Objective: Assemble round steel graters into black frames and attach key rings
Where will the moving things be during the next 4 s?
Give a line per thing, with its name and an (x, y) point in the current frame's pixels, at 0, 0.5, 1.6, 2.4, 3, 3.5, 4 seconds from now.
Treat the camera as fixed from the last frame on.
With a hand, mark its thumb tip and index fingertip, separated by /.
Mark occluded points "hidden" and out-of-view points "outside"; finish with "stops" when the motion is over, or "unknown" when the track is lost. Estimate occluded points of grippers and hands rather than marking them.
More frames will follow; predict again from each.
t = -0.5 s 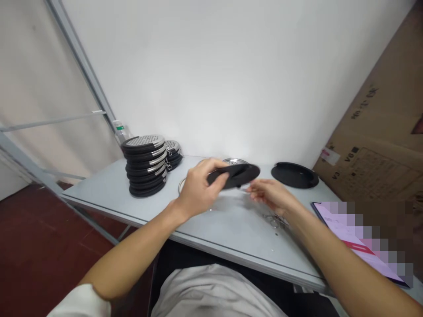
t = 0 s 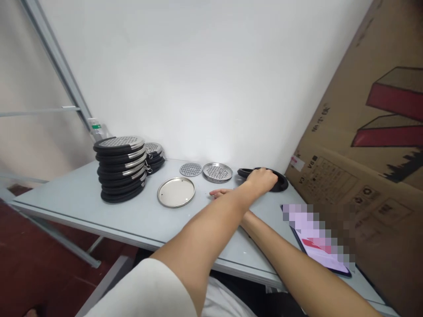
metal key ring: hidden hidden (211, 190) (216, 193) (249, 210) hidden hidden
black round frame: (114, 149) (114, 149) (114, 149) (114, 149) (114, 149) (108, 143) (102, 138)
perforated steel grater lid: (122, 141) (122, 141) (122, 141) (122, 141) (122, 141) (118, 135) (114, 129)
left hand: (271, 183)/(272, 186) (249, 170)/(255, 161) (213, 186)/(210, 189) (214, 195)/(215, 197) (249, 216)/(252, 221) unknown

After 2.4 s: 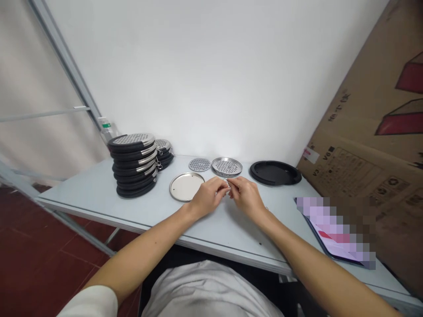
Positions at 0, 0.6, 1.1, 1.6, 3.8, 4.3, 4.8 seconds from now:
metal key ring: (228, 187) (263, 202) hidden hidden hidden hidden hidden
black round frame: (126, 146) (126, 146) (121, 141) (116, 135) (226, 218) stops
perforated steel grater lid: (133, 138) (133, 138) (130, 132) (127, 126) (274, 178) (264, 173) (245, 185)
round steel dish: hidden hidden hidden hidden (256, 181) (250, 175) (237, 175)
left hand: (227, 188)/(227, 191) (262, 208)/(265, 213) unknown
right hand: (231, 184)/(225, 186) (265, 199)/(268, 204) (256, 188)/(256, 190) (247, 179)/(246, 182) unknown

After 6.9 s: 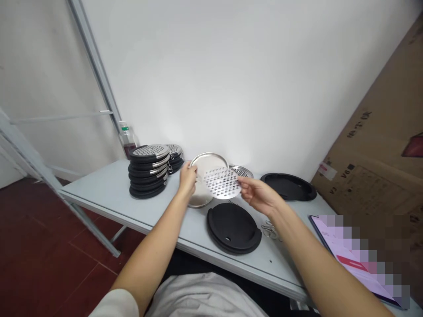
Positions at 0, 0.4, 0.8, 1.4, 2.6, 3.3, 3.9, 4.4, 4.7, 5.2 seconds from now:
round steel dish: (208, 169) (197, 191) (207, 191) stops
flat perforated steel disc: (222, 183) (232, 178) (224, 178) (211, 166) stops
black round frame: (143, 158) (143, 158) (143, 158) (143, 158) (169, 142) (235, 200) (238, 219) stops
perforated steel grater lid: (151, 151) (151, 151) (151, 151) (151, 151) (179, 134) (273, 168) (258, 173) (271, 174) (254, 176) (251, 175)
round steel dish: hidden hidden hidden hidden hidden hidden (254, 171) (258, 174) (245, 160) (212, 164)
left hand: (198, 167)/(199, 162) (188, 180)/(190, 179) (217, 193)/(217, 176) (212, 176)/(208, 166) (169, 124)/(165, 124) (221, 184)/(222, 171) (258, 182)/(244, 151) (262, 186)/(261, 162) (233, 158)/(240, 155) (205, 161)/(206, 158)
right hand: (236, 179)/(240, 179) (246, 176)/(250, 175) (235, 179)/(239, 180) (240, 176)/(240, 177) (254, 162)/(251, 163) (276, 163)/(278, 161) (256, 166)/(254, 170) (273, 157)/(250, 163) (272, 158)/(248, 163) (272, 165)/(258, 163)

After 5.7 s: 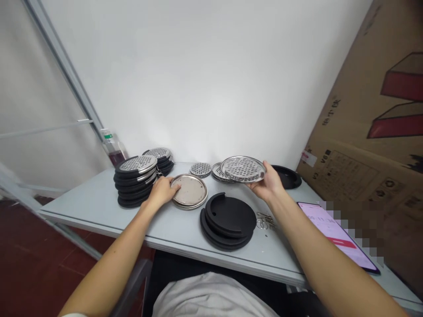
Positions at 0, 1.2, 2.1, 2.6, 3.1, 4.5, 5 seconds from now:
perforated steel grater lid: (243, 169) (229, 168) stops
flat perforated steel disc: (242, 167) (199, 165) (204, 167) stops
black round frame: (130, 172) (130, 172) (131, 171) hidden hidden (239, 211) (239, 211)
perforated steel grater lid: (138, 163) (138, 163) (139, 163) hidden hidden (255, 167) (266, 166)
left hand: (182, 183)/(179, 178) (194, 156)/(192, 158) (127, 163)/(123, 166) unknown
right hand: (262, 162)/(251, 160) (237, 167)/(236, 168) (236, 172)/(234, 171) (234, 174)/(231, 173) (230, 166)/(229, 166) (247, 163)/(241, 163) (269, 150)/(242, 153)

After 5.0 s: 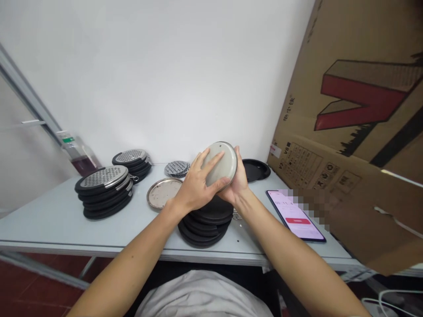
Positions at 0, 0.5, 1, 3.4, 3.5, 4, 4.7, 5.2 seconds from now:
perforated steel grater lid: (234, 161) (215, 167) (226, 163) (205, 165) stops
round steel dish: (220, 165) (194, 154) (162, 173) (158, 194) stops
flat perforated steel disc: hidden (212, 169) (220, 162) (172, 166) stops
black round frame: (94, 188) (94, 188) (94, 188) (86, 189) (83, 184) (197, 143) (200, 170) (208, 196)
perforated steel grater lid: (104, 177) (104, 177) (104, 177) (98, 176) (95, 173) (207, 155) (267, 142) (246, 160)
round steel dish: hidden hidden hidden hidden hidden hidden (258, 142) (240, 153)
left hand: (227, 179)/(222, 153) (189, 154)/(196, 146) (159, 173)/(159, 165) (82, 169)/(72, 176) (74, 164)/(67, 170) (195, 131)/(190, 132) (183, 166)/(186, 154) (200, 192)/(196, 189)
right hand: (236, 146)/(212, 150) (232, 148)/(213, 153) (247, 145)/(224, 148) (215, 157)/(216, 155) (215, 156)/(215, 154) (213, 150)/(215, 151) (253, 146)/(250, 147) (240, 152)/(230, 153)

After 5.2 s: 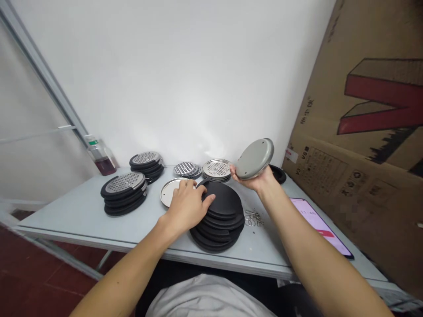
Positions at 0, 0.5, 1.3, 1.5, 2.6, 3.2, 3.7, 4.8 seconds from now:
black round frame: (221, 200) (231, 195) (231, 195) (231, 195) (231, 195) (234, 194) (246, 172) (208, 206)
perforated steel grater lid: (260, 165) (249, 164) (226, 170) (233, 166) (222, 163) (216, 166) stops
round steel dish: (254, 158) (236, 159) (187, 164) (177, 181) (172, 190) stops
flat perforated steel disc: hidden hidden (221, 167) (226, 163) (184, 160) (184, 167) stops
left hand: (212, 195)/(208, 192) (245, 172)/(244, 152) (179, 158)/(181, 157) (168, 179)/(170, 168) (176, 151)/(177, 153) (232, 191)/(233, 187) (250, 156)/(253, 166) (212, 181)/(221, 176)
right hand: (253, 156)/(243, 157) (255, 143)/(232, 151) (248, 153)/(225, 157) (253, 150)/(231, 152) (233, 154)/(231, 157) (248, 172)/(249, 169) (261, 153)/(247, 163) (226, 182)/(218, 175)

